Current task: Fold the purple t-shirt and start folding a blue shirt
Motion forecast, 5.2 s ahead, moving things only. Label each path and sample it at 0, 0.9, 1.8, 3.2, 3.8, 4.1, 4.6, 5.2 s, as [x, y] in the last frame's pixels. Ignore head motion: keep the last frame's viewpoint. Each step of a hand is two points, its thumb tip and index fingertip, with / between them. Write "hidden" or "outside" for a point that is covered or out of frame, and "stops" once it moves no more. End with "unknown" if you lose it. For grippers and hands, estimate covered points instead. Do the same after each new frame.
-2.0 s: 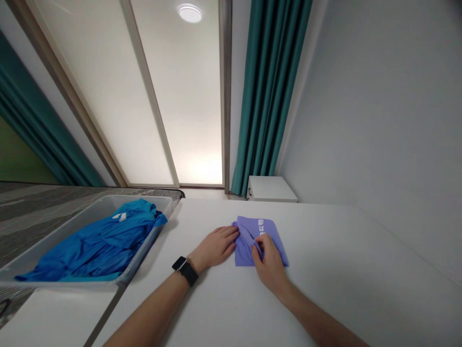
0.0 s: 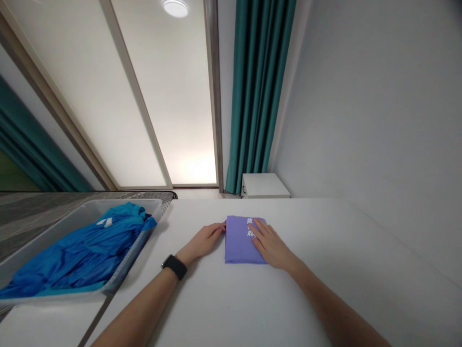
left hand: [223, 229]/[228, 234] [230, 216]/[227, 221] [228, 224]/[232, 214] [243, 247]/[241, 225] [244, 254]/[241, 225] [244, 253]/[240, 225] [221, 230]/[222, 219] [236, 244]/[235, 225]
right hand: [253, 239]/[248, 225] [251, 237]/[247, 225] [236, 250]/[232, 233] [245, 236]/[240, 221] [245, 235]/[247, 219] [246, 234]/[248, 219] [253, 231]/[254, 217] [243, 239]/[245, 221]

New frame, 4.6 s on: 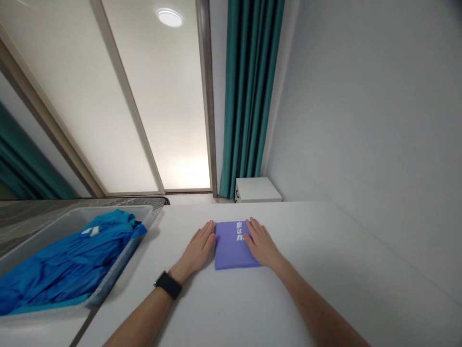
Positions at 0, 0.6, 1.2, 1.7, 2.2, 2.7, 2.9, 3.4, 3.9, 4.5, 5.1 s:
purple t-shirt: [238, 244] [234, 245] [235, 245] [234, 246] [235, 245] [234, 246] [234, 246] [234, 245] [261, 234] [308, 226] [329, 210]
left hand: [213, 236]/[214, 224] [228, 248]/[227, 230] [214, 240]/[215, 227] [213, 248]/[218, 233] [211, 255]/[217, 234] [210, 255]/[216, 234] [210, 254]/[216, 232] [216, 262]/[222, 238] [247, 249]/[250, 230] [297, 236]/[296, 221] [324, 219]/[318, 208]
right hand: [245, 235]/[246, 221] [235, 243]/[238, 225] [254, 229]/[250, 223] [254, 230]/[249, 226] [252, 234]/[246, 226] [252, 234]/[246, 226] [252, 234]/[246, 226] [230, 256]/[226, 234] [261, 243]/[256, 225] [326, 230]/[320, 219] [384, 235]/[378, 228]

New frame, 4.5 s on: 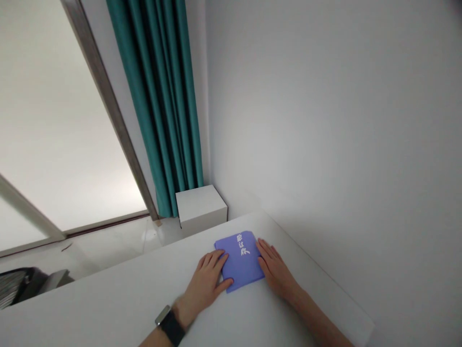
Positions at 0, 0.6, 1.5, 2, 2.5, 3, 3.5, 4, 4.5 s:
purple t-shirt: [242, 259] [260, 229] [263, 225] stops
left hand: [230, 280]/[229, 257] [257, 242]/[251, 229] [250, 233]/[249, 223] [250, 232]/[248, 222] [251, 233]/[249, 222] [258, 237]/[251, 223] stops
right hand: [259, 258]/[253, 243] [304, 246]/[299, 236] [272, 239]/[269, 226] [273, 238]/[273, 228] [277, 236]/[275, 227] [266, 240]/[264, 227] [290, 239]/[284, 232] [284, 243]/[277, 237] [285, 241]/[279, 233]

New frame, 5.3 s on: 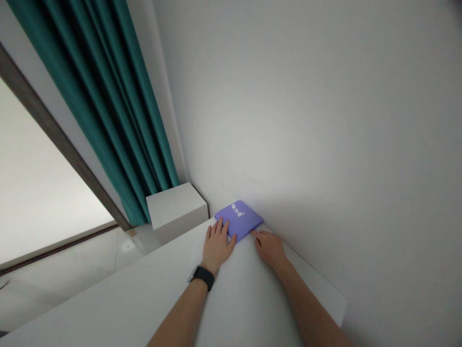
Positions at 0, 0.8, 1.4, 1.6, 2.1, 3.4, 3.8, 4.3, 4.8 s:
purple t-shirt: [239, 220] [238, 220] [239, 220] [240, 220] [240, 220] [231, 232] stops
left hand: [233, 235]/[228, 222] [233, 234]/[228, 222] [232, 233]/[227, 221] [227, 229]/[222, 217] [222, 224]/[219, 215] [215, 261]/[215, 248] [181, 299]/[182, 278] outside outside
right hand: [259, 238]/[250, 233] [251, 230]/[247, 219] [246, 235]/[245, 221] [244, 237]/[242, 223] [244, 237]/[241, 223] [249, 245]/[242, 236] [211, 275]/[201, 261] outside/[98, 346] outside

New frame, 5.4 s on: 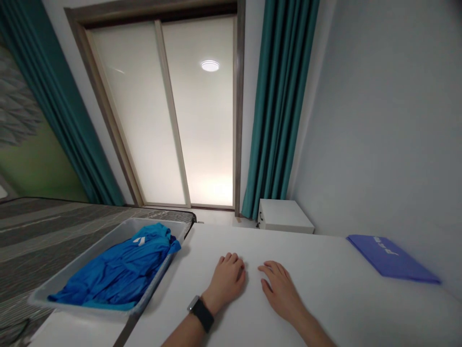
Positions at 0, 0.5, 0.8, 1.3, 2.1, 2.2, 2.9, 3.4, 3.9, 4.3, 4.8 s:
blue shirt with white print: [119, 272] [119, 272] [119, 272] [130, 270] [172, 261] [177, 260] [225, 283] [229, 281] [238, 283] stops
left hand: [241, 272]/[243, 273] [237, 290]/[236, 285] [170, 264]/[175, 260] [135, 248]/[139, 247] [145, 260]/[145, 264] [154, 252]/[157, 254] [251, 268]/[256, 267] [256, 310]/[260, 279] [236, 263]/[240, 264] [239, 275]/[246, 274] [227, 251]/[228, 255]
right hand: [266, 281]/[258, 270] [257, 287]/[248, 277] [227, 293]/[216, 285] [189, 280]/[177, 273] [210, 236]/[218, 250] [222, 236]/[232, 253] [272, 261]/[267, 259] [277, 271]/[272, 258] [295, 260]/[291, 251] [274, 287]/[267, 260] [291, 262]/[285, 253]

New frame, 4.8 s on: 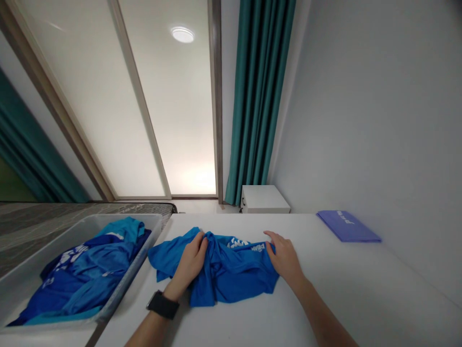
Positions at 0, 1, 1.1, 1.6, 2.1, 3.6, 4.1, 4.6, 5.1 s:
blue shirt with white print: [219, 267] [221, 267] [221, 267] [219, 266] [215, 268] [219, 265] [221, 268] [215, 269] [239, 248]
left hand: [207, 239]/[209, 243] [225, 267]/[230, 263] [226, 264]/[228, 264] [230, 256]/[231, 259] [232, 257]/[229, 256] [264, 286]/[259, 289] [234, 261]/[224, 264] [193, 253]/[192, 257] [227, 235]/[229, 236]
right hand: [269, 241]/[264, 234] [253, 261]/[244, 258] [252, 261]/[244, 258] [243, 263]/[236, 267] [238, 260]/[225, 260] [253, 219]/[252, 220] [271, 235]/[267, 232] [248, 265]/[247, 263] [254, 263]/[250, 264]

